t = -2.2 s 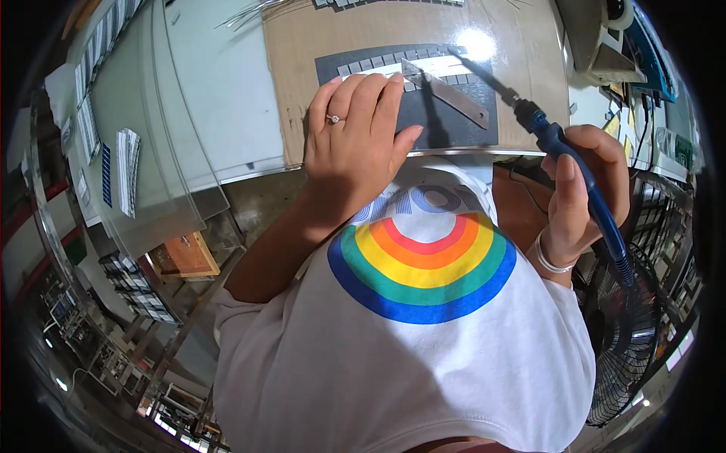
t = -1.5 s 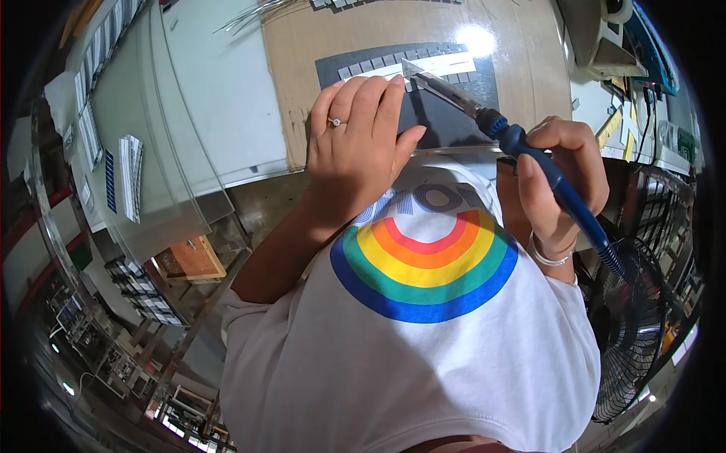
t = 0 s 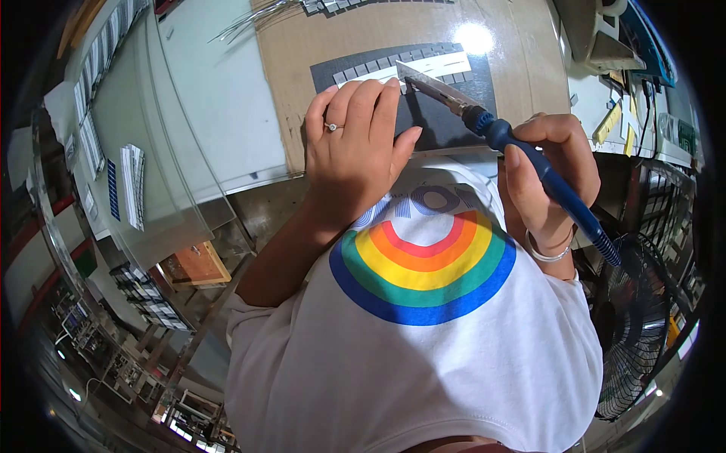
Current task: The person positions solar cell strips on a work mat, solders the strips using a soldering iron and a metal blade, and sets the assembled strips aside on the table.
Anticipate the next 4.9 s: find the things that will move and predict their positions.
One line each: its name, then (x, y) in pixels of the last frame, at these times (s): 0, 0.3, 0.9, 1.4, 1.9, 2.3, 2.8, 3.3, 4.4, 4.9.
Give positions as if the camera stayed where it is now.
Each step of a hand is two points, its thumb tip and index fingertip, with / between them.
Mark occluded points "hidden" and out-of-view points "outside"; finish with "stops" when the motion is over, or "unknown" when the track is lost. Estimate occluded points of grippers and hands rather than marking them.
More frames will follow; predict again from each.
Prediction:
blue-handled soldering iron: (499, 134) (503, 133) (503, 134) (511, 136) (557, 125) (585, 129) (589, 127) hidden hidden hidden
flat metal blade: (437, 91) (437, 91) (437, 91) (437, 91) (437, 91) (437, 91) (437, 91) (437, 91) (449, 109) (523, 72)
left hand: (400, 133)/(398, 88) (400, 134)/(398, 88) (398, 138)/(391, 114) (393, 133)/(385, 107) (405, 126)/(405, 86) (396, 117)/(390, 73) (403, 120)/(409, 82) (379, 118)/(374, 67) (373, 111)/(368, 70) (357, 122)/(355, 92)
right hand: (504, 156)/(518, 134) (510, 153)/(524, 136) (510, 152)/(523, 137) (519, 153)/(533, 135) (577, 141)/(581, 125) (607, 147)/(607, 131) (610, 147)/(614, 138) unknown

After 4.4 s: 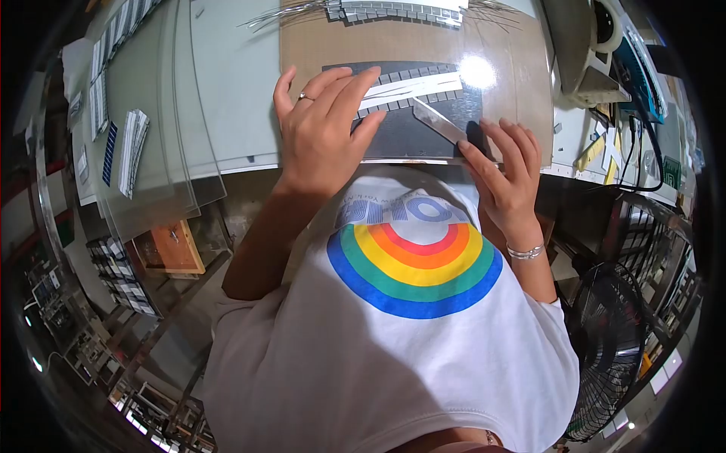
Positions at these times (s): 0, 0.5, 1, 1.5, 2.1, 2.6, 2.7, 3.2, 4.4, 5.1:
flat metal blade: (440, 123) (512, 98) stops
left hand: (372, 114)/(375, 77) (357, 122)/(360, 94) (360, 123)/(361, 110) (359, 133)/(361, 107) (357, 145)/(356, 108) (355, 141)/(356, 109) (356, 139)/(356, 108) (354, 137)/(355, 106) (359, 138)/(356, 109) (342, 164)/(327, 135)
right hand: (472, 160)/(466, 139) (535, 132)/(533, 115) (419, 129)/(401, 100) (414, 127)/(399, 101) (624, 115)/(631, 100) (625, 86)/(623, 81) (632, 92)/(631, 90) (594, 111)/(598, 113) (378, 101)/(380, 88) (450, 120)/(437, 90)

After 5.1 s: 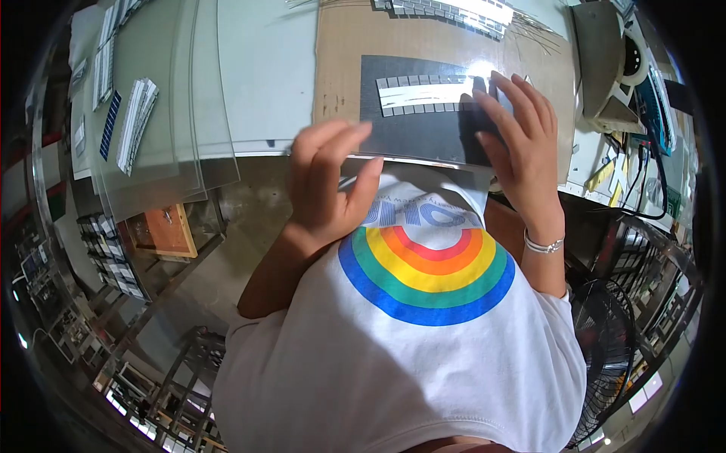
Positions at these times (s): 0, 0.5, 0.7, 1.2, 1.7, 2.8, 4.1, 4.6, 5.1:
gray and white solar cell strip: (433, 94) (426, 99) (431, 99) (409, 126) (411, 126) (431, 125) (442, 101) (444, 101) (220, 112)
left hand: (376, 160)/(369, 129) (394, 179)/(397, 170) (408, 172)/(417, 164) (409, 169)/(422, 164) (390, 181)/(389, 172) (461, 118)/(443, 123) (418, 125)/(469, 50) (423, 124)/(486, 46) (208, 160)/(141, 108)
right hand: (484, 129)/(479, 99) (465, 183)/(473, 144) (447, 197)/(452, 156) (446, 210)/(446, 170) (485, 128)/(477, 52) (498, 100)/(496, 64) (509, 88)/(497, 61) (508, 96)/(503, 65) (513, 103)/(518, 62)

